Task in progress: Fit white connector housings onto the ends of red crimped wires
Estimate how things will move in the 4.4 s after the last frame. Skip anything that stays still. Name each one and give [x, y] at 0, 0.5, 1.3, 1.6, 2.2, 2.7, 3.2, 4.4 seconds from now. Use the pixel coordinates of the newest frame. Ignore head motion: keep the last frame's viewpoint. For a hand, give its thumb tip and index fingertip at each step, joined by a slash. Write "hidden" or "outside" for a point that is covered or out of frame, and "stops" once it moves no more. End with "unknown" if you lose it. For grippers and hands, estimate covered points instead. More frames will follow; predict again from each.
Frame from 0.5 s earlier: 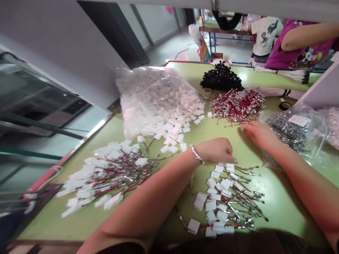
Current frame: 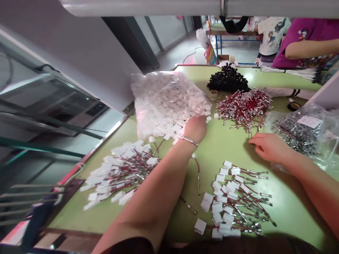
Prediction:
white connector housing: hidden [213, 121] [241, 136] [240, 135] [242, 139] [242, 143] hidden hidden
left hand: [205, 123]/[205, 123] [213, 124]/[216, 124] [239, 135]/[241, 133] [240, 135]/[241, 132] [245, 139]/[242, 137] [241, 146]/[252, 133] [239, 141]/[243, 144] [244, 138]/[245, 146]
right hand: [258, 146]/[251, 147] [255, 142]/[253, 144] [248, 141]/[247, 144] [247, 141]/[249, 146] [246, 143]/[249, 150] [244, 144]/[242, 147] [277, 131]/[277, 130] [251, 139]/[250, 143]

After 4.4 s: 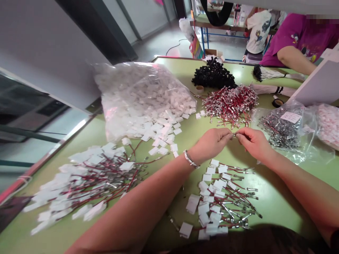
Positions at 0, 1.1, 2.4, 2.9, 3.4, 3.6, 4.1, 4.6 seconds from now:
red crimped wire: [232, 135] hidden [228, 168] stops
red crimped wire: hidden [245, 127] [228, 135] [232, 136] [234, 141] [241, 132] stops
left hand: [231, 135]/[231, 143] [240, 151]/[227, 160] [228, 142]/[232, 145] [232, 137]/[231, 144] [233, 144]/[230, 144] [193, 136]/[182, 135] [199, 141]/[198, 135] [186, 170]/[183, 178]
right hand: [237, 136]/[236, 140] [243, 137]/[245, 141] [260, 123]/[259, 124] [238, 137]/[237, 141] [234, 144]/[236, 149] [239, 135]/[240, 136] [238, 136]/[239, 138] [241, 135]/[242, 137]

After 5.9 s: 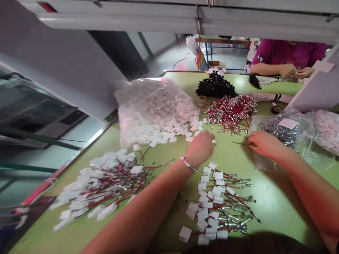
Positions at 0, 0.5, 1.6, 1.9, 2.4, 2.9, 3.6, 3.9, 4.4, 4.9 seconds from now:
red crimped wire: [243, 144] [239, 142] [232, 149] [242, 163] [241, 172] stops
white connector housing: [213, 141] [219, 137] [227, 150] [228, 156] [225, 169] stops
left hand: [215, 143]/[214, 143] [221, 139]/[224, 135] [229, 149]/[230, 149] [229, 159]/[230, 158] [230, 164]/[222, 169] [227, 157]/[224, 163] [219, 132]/[220, 129] [220, 138]/[220, 140] [235, 135]/[239, 123] [227, 140]/[229, 136]
right hand: [252, 145]/[253, 148] [240, 144]/[240, 146] [232, 150]/[232, 154] [251, 135]/[252, 140] [263, 130]/[269, 126] [260, 140]/[261, 139] [260, 136]/[257, 136] [262, 138]/[259, 139] [259, 140]/[258, 141] [259, 142]/[258, 143]

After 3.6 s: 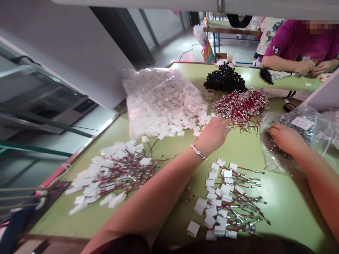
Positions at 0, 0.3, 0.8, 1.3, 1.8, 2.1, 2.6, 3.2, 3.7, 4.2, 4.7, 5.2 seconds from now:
red crimped wire: hidden hidden hidden hidden hidden [251, 136] [245, 140] [247, 140] [248, 152] [246, 139] [248, 144] [249, 142]
white connector housing: hidden hidden hidden hidden hidden hidden hidden hidden hidden hidden [217, 139] [227, 130]
left hand: [228, 128]/[229, 124] [229, 134]/[228, 136] [244, 132]/[249, 120] [236, 137]/[238, 133] [254, 134]/[257, 134] [250, 132]/[249, 134] [239, 144]/[245, 143] [244, 141]/[244, 148] [244, 153]/[241, 152] [238, 136]/[226, 130] [215, 139]/[216, 138] [229, 133]/[232, 130]
right hand: [271, 134]/[267, 134] [272, 137]/[268, 138] [269, 138]/[267, 139] [269, 141]/[268, 142] [271, 135]/[270, 136] [273, 132]/[268, 131] [255, 141]/[253, 143] [254, 140]/[251, 141] [250, 152]/[254, 157] [252, 143]/[251, 148] [254, 146]/[253, 150] [258, 144]/[252, 147]

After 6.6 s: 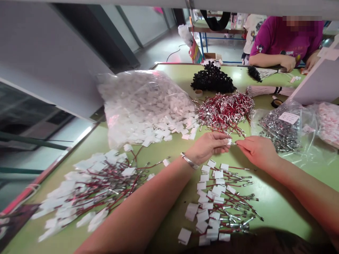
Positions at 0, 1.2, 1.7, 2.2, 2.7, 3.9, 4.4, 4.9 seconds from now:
red crimped wire: [235, 143] [243, 169] [236, 168] stops
white connector housing: [229, 142] hidden [220, 160] stops
red crimped wire: hidden [240, 132] [243, 131] [226, 129] [223, 129] [232, 145] [230, 136] [232, 136]
left hand: [229, 142]/[231, 139] [234, 163]/[230, 166] [231, 137]/[240, 130] [222, 131]/[226, 128] [225, 128]/[220, 136] [229, 145]/[233, 148] [230, 135]/[228, 146] [233, 137]/[235, 139]
right hand: [240, 144]/[240, 149] [241, 132]/[245, 136] [243, 131]/[243, 134] [261, 132]/[255, 132] [260, 135]/[258, 136] [238, 146]/[241, 153] [258, 130]/[254, 131] [248, 133]/[246, 134]

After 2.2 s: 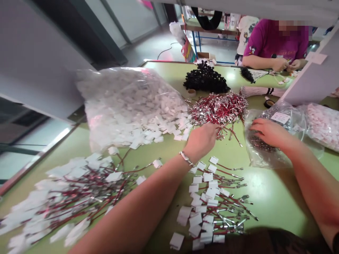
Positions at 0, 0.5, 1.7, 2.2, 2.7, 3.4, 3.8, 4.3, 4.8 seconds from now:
red crimped wire: [219, 129] [217, 130] [226, 145] [224, 136] [226, 136] [228, 140] [231, 146] [225, 137] [229, 140]
left hand: [215, 131]/[220, 128] [218, 129]/[214, 136] [223, 146]/[227, 149] [224, 135]/[222, 146] [227, 137]/[229, 139] [229, 142]/[229, 146] [228, 147]/[230, 150] [225, 139]/[228, 141] [228, 141]/[228, 147]
right hand: [254, 132]/[249, 132] [253, 135]/[252, 136] [232, 146]/[235, 153] [252, 130]/[248, 131] [242, 133]/[239, 133] [233, 141]/[231, 144] [241, 139]/[240, 145] [246, 140]/[252, 141] [237, 140]/[235, 144]

